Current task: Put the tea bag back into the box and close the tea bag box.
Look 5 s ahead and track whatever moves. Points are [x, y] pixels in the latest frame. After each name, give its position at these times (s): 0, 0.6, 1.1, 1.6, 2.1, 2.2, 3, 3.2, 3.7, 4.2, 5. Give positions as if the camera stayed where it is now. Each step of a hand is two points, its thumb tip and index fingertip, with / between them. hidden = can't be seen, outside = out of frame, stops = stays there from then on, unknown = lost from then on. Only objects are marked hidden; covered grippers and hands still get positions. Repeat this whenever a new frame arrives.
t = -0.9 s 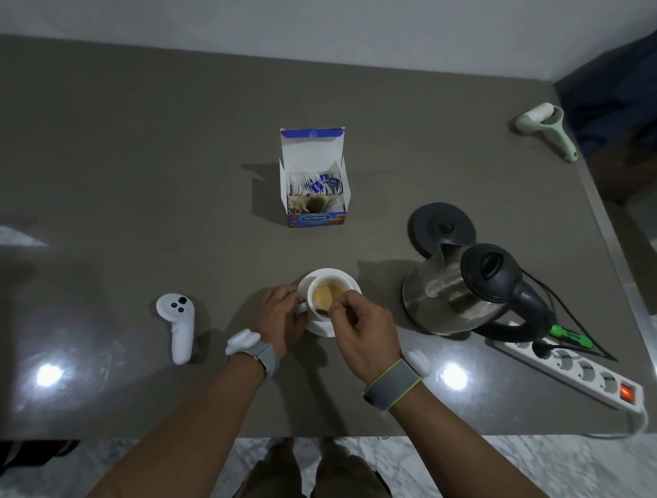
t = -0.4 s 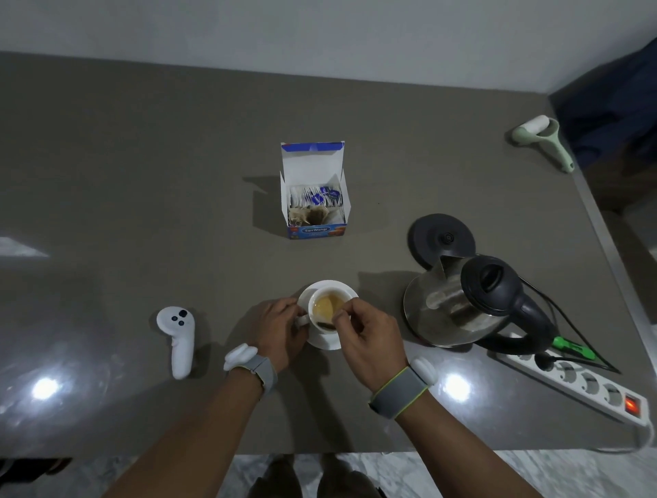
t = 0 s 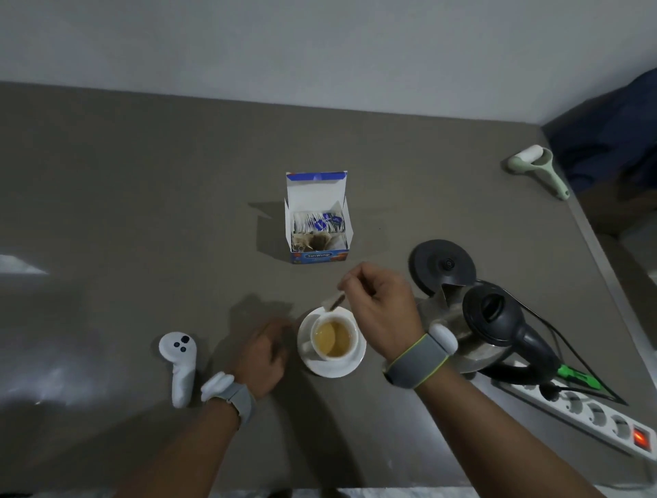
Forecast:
wet tea bag with string: [334, 302] [316, 236] [303, 235] [297, 238] [299, 239] [299, 238] [305, 237] [305, 237] hidden hidden hidden
left hand: [283, 349]/[292, 325] [285, 261]/[287, 253] [285, 257]/[288, 246] [287, 254]/[288, 245] [288, 251]/[289, 245] [288, 251]/[289, 245] [291, 248]/[287, 240] [300, 245]/[294, 220] [306, 248]/[312, 227] [312, 257]/[316, 243] [309, 205]/[309, 173]
right hand: [347, 279]/[344, 292] [327, 208]/[325, 222] [312, 214]/[313, 227] [303, 221]/[306, 234] [300, 208]/[308, 217] [299, 207]/[306, 214] [315, 213]/[327, 198] [325, 216]/[342, 196] [322, 230]/[327, 238] [318, 247]/[317, 252] [319, 198]/[323, 168]

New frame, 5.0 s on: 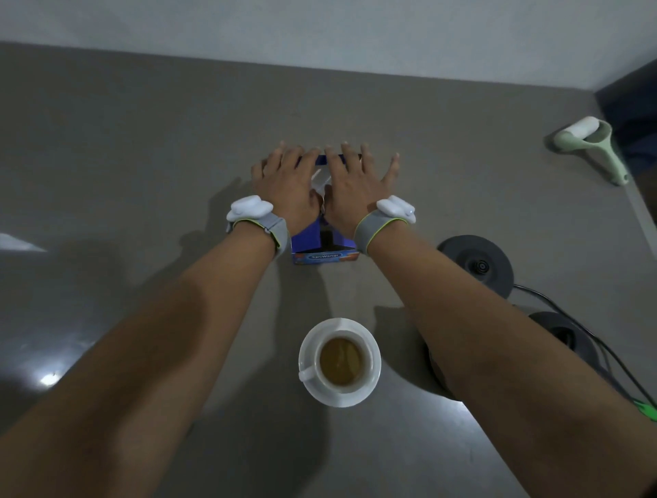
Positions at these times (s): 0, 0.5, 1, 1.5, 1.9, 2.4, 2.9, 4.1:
white teacup with saucer: [340, 361] [340, 361] [340, 361] [340, 361] [340, 361] [341, 361] [340, 358] [337, 303]
left hand: [313, 195]/[313, 154] [309, 209]/[312, 200] [306, 251]/[308, 244] [309, 262]/[310, 246] [311, 291]/[315, 271] [311, 347]/[315, 333] [301, 353]/[314, 330] [301, 298]/[310, 281]
right hand: [326, 186]/[331, 147] [347, 231]/[338, 199] [344, 271]/[336, 238] [343, 280]/[337, 241] [367, 297]/[359, 272] [374, 354]/[371, 334] [377, 363]/[372, 346] [372, 308]/[364, 296]

